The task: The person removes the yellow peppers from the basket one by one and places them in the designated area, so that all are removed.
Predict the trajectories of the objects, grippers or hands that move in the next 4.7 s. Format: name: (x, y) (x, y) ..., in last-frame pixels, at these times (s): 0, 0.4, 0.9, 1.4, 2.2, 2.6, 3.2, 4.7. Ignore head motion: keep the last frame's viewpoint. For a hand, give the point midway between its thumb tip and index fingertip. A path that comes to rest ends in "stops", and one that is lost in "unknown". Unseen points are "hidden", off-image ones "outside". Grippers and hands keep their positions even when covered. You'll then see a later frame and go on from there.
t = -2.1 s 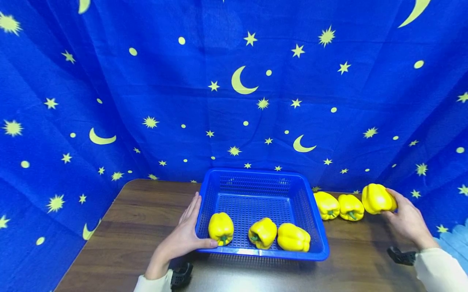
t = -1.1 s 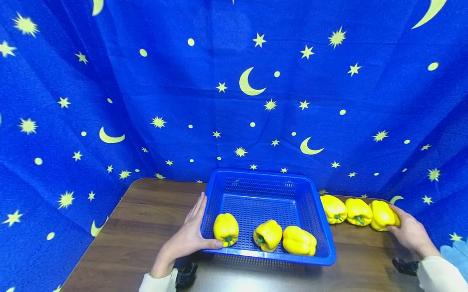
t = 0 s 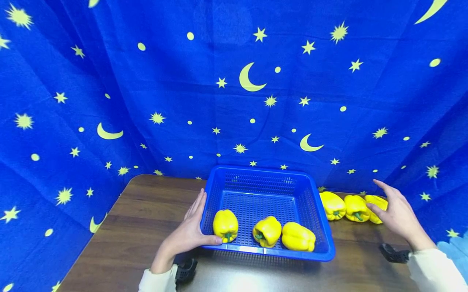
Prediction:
yellow bell pepper: (225, 225) (225, 225) (225, 225) (225, 225) (225, 225) (225, 225) (225, 226) (232, 210)
right hand: (370, 192) (335, 189) (301, 189) (267, 189) (233, 201) (222, 206) (220, 218) (228, 208)

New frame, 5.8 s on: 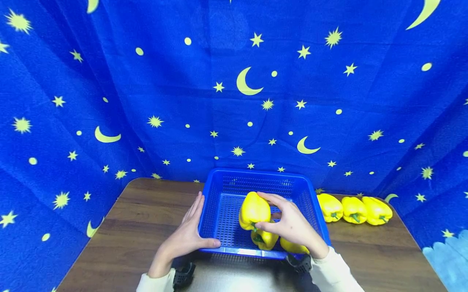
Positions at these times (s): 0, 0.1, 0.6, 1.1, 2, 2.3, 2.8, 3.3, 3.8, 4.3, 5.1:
yellow bell pepper: (254, 212) (258, 213) (283, 215) (302, 218) (328, 220) (337, 219) (347, 220) (348, 224) (346, 229) (345, 234) (343, 240)
right hand: (254, 209) (258, 210) (283, 214) (304, 217) (331, 220) (341, 219) (352, 219) (353, 223) (352, 228) (348, 234) (345, 238)

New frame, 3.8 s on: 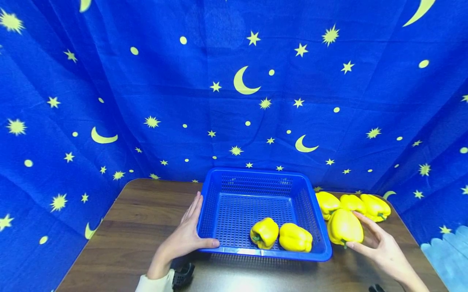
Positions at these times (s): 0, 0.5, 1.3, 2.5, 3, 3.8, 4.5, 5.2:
yellow bell pepper: (344, 228) (344, 233) (342, 238) (341, 232) stops
right hand: (351, 226) (346, 232) (344, 236) (345, 228) (323, 216) (285, 208) (264, 195) (255, 211)

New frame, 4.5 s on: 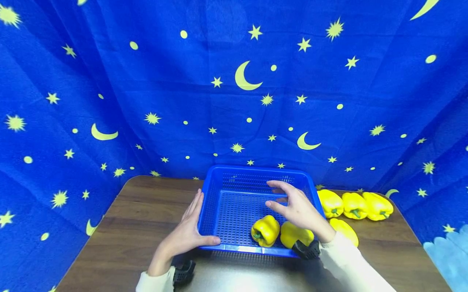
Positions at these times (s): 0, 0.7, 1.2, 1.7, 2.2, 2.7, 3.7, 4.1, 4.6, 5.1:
yellow bell pepper: (265, 230) (265, 230) (265, 231) (264, 231) (265, 231) (265, 228) (266, 215) (274, 209) (289, 210) (314, 210)
right hand: (265, 193) (256, 209) (257, 221) (258, 227) (258, 228) (260, 225) (260, 209) (270, 203) (285, 205) (310, 206)

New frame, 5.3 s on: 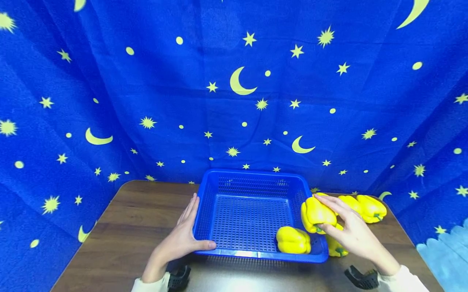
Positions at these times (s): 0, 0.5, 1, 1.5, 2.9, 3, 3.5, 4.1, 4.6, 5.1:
yellow bell pepper: (318, 215) (336, 217) (351, 218) (363, 221) (366, 234) stops
right hand: (315, 210) (335, 213) (351, 213) (362, 216) (365, 228) (365, 229) (362, 230) (361, 232) (362, 227) (344, 212)

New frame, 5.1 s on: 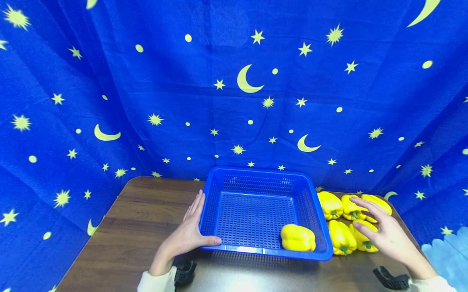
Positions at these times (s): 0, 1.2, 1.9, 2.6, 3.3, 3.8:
yellow bell pepper: (298, 238) (298, 238) (297, 238) (287, 234) (282, 233) (281, 235)
right hand: (349, 211) (279, 208) (278, 229) (275, 228) (282, 217) (281, 232)

